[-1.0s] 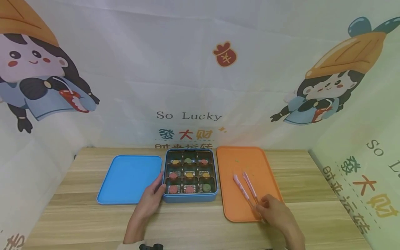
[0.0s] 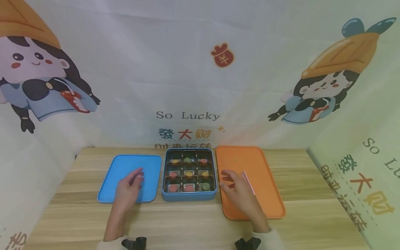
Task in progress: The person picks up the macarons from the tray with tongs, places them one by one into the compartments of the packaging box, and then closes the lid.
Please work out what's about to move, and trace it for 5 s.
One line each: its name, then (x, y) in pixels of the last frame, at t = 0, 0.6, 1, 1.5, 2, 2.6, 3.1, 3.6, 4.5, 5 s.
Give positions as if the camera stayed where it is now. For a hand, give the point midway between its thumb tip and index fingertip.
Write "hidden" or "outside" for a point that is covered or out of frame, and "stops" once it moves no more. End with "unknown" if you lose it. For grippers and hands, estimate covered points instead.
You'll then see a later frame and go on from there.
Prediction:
blue square box lid: (131, 178) (131, 178) (133, 179) (133, 178) (133, 179) (133, 183) (130, 188) (129, 185) (133, 178) (140, 175)
left hand: (141, 168) (115, 169) (109, 173) (107, 174) (110, 174) (107, 174) (105, 179) (102, 177) (106, 172) (113, 172)
right hand: (215, 173) (169, 178) (152, 182) (146, 189) (146, 190) (148, 190) (145, 195) (145, 193) (155, 183) (164, 183)

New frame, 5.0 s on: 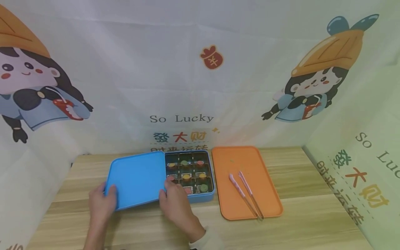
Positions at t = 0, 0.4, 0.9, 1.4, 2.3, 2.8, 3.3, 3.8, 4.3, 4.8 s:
blue square box lid: (136, 180) (139, 177) (142, 176) (144, 175) (148, 170) (148, 166) (148, 162) (151, 167) (168, 167) (178, 164)
left hand: (109, 178) (112, 178) (114, 176) (116, 173) (119, 170) (116, 166) (114, 165) (118, 166) (137, 165) (149, 165)
right hand: (160, 186) (164, 176) (169, 172) (172, 172) (176, 168) (178, 167) (180, 163) (188, 160) (190, 158) (198, 154)

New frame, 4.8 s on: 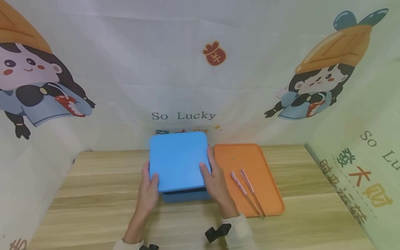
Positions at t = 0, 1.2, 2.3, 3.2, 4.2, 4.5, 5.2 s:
blue square box lid: (179, 161) (189, 167) (188, 170) stops
left hand: (151, 162) (163, 165) (164, 167) unknown
right hand: (200, 152) (203, 159) (202, 161) stops

